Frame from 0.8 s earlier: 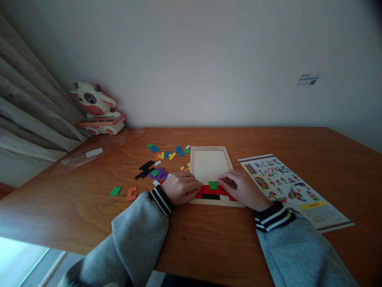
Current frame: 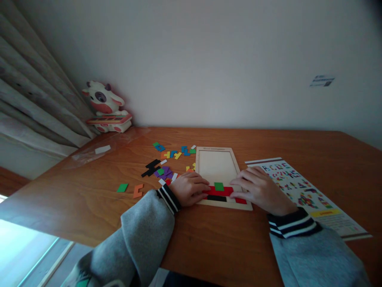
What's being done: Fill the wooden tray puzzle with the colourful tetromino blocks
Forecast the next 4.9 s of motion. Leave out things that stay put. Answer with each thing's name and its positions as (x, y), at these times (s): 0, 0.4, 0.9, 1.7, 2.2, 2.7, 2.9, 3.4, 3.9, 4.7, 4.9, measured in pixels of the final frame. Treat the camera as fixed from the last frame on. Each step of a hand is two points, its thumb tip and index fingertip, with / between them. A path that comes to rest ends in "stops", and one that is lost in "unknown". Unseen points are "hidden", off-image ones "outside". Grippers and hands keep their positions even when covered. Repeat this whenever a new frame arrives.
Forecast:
black straight bar block: (216, 199) (216, 199) (216, 199) (215, 197) (202, 177) (188, 170) (183, 168) stops
left hand: (208, 195)/(212, 191) (206, 196)/(211, 192) (208, 197)/(210, 192) (210, 206)/(210, 192) (204, 180)/(204, 175) (194, 171)/(195, 166) (210, 195)/(215, 189) (211, 198)/(213, 195) (212, 198)/(212, 196) (201, 179)/(204, 176) (208, 190)/(213, 187)
right hand: (232, 194)/(232, 186) (229, 197)/(227, 192) (234, 194)/(227, 194) (222, 197)/(221, 194) (218, 180)/(215, 178) (224, 188)/(222, 179) (222, 191)/(219, 179) (221, 193)/(220, 184) (221, 193)/(220, 184) (227, 184)/(222, 182) (226, 185)/(222, 182)

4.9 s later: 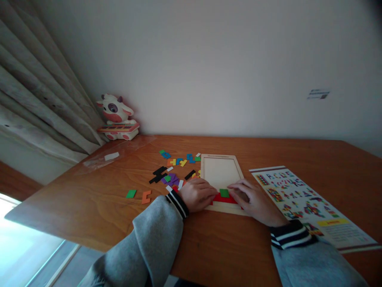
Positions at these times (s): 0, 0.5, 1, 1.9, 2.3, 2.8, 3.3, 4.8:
yellow puzzle block: (183, 163) (183, 163) (183, 163) hidden hidden (187, 169) hidden (217, 186)
left hand: (215, 196)/(219, 194) (217, 202)/(221, 199) (220, 213)/(222, 204) (187, 167)/(190, 161) (186, 170)/(187, 166) (188, 172)/(190, 169) (187, 171)/(190, 170) (222, 209)/(224, 206)
right hand: (232, 192)/(227, 189) (231, 193)/(227, 189) (228, 198)/(224, 190) (231, 193)/(227, 190) (232, 192)/(228, 190) (232, 192)/(229, 191) (233, 191)/(228, 188) (221, 183)/(217, 182)

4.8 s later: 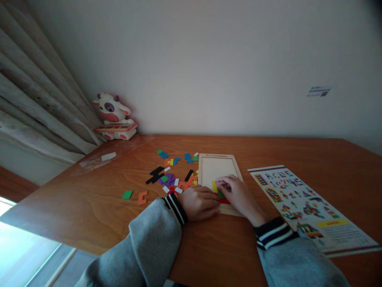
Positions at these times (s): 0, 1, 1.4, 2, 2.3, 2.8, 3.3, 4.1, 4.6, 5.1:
yellow puzzle block: (214, 187) (216, 187) (216, 187) (216, 187) (215, 187) (215, 186) (215, 183) (217, 177) (221, 178) (221, 178)
left hand: (219, 211)/(222, 208) (174, 166)/(177, 164) (177, 169)/(181, 167) (176, 170)/(180, 167) (176, 169)/(180, 168) (175, 168)/(179, 166) (174, 169)/(180, 167) (176, 169)/(181, 169) (177, 168)/(183, 166) (180, 170)/(185, 168)
right hand: (218, 184)/(215, 183) (225, 181)/(224, 173) (232, 178)/(232, 169) (229, 181)/(227, 176) (223, 191)/(215, 182) (222, 191)/(214, 181) (222, 187)/(213, 179) (216, 182)/(212, 173) (219, 183)/(217, 174) (221, 184)/(223, 178)

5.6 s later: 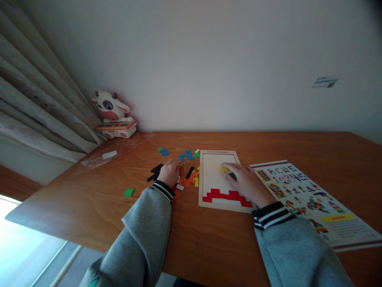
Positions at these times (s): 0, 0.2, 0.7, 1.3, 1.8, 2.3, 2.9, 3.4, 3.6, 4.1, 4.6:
yellow puzzle block: (223, 170) (222, 172) (217, 183) (221, 188) stops
yellow puzzle block: hidden hidden (180, 164) (178, 166) (178, 166) (178, 166) (180, 167) (182, 167) (190, 170) (224, 184) (230, 175)
left hand: (177, 166)/(182, 164) (178, 166)/(182, 164) (178, 166)/(182, 164) (203, 184)/(208, 182) (226, 224)/(228, 208) (227, 224)/(228, 209) (185, 167)/(187, 165) (180, 169)/(181, 165) (184, 167)/(188, 164) (220, 190)/(226, 184) (227, 218)/(228, 206)
right hand: (226, 172)/(221, 166) (222, 174)/(218, 170) (221, 180)/(224, 180) (223, 181)/(218, 179) (222, 183)/(222, 181) (222, 181)/(224, 181) (226, 173)/(227, 175) (232, 169)/(232, 169) (229, 169)/(228, 168) (224, 176)/(219, 173) (231, 174)/(231, 170)

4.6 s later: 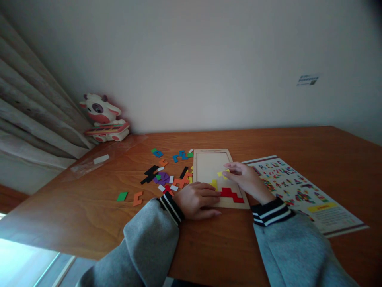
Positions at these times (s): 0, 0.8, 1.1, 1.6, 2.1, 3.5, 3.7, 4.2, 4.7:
green square block: hidden hidden hidden hidden (229, 175) hidden hidden (239, 171) (239, 171)
yellow puzzle block: (222, 173) (218, 185) stops
green square block: (122, 196) (122, 196) (122, 196) (122, 196) (122, 196) hidden (130, 193) hidden hidden
small white rectangular block: (174, 188) (174, 188) (174, 188) (174, 188) (174, 188) (174, 188) (174, 188) (174, 188) (177, 202)
left hand: (220, 216)/(221, 204) (222, 219)/(222, 205) (221, 219)/(222, 205) (221, 218)/(223, 204) (174, 176)/(179, 173) (130, 204)/(130, 191) (137, 203)/(140, 189) (159, 194)/(166, 189) (158, 197)/(164, 190)
right hand: (224, 172)/(224, 168) (217, 178)/(214, 178) (217, 180)/(216, 180) (219, 176)/(216, 176) (225, 176)/(226, 173) (241, 171)/(239, 169) (238, 171)/(238, 169) (191, 191)/(187, 186) (181, 210)/(175, 211)

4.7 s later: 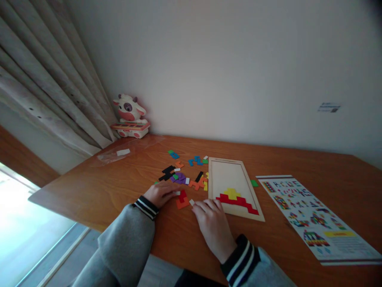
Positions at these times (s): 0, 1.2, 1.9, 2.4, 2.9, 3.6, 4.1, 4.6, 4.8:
small white rectangular block: (192, 203) (202, 220) (216, 227) (224, 229) (237, 210) stops
small white rectangular block: (178, 193) (179, 196) (206, 205) (218, 207) (230, 208) (227, 207) stops
left hand: (176, 194)/(181, 189) (178, 197)/(181, 196) (205, 206)/(206, 203) (230, 207)/(229, 206) (224, 213)/(230, 210) (221, 213)/(227, 212) (179, 183)/(182, 177) (189, 183)/(190, 180) (195, 180)/(196, 178)
right hand: (197, 210)/(192, 210) (207, 229)/(200, 229) (219, 232)/(214, 224) (232, 232)/(222, 228) (244, 216)/(234, 208) (249, 213)/(240, 202) (244, 220)/(237, 209) (252, 216)/(245, 205) (254, 214)/(250, 203)

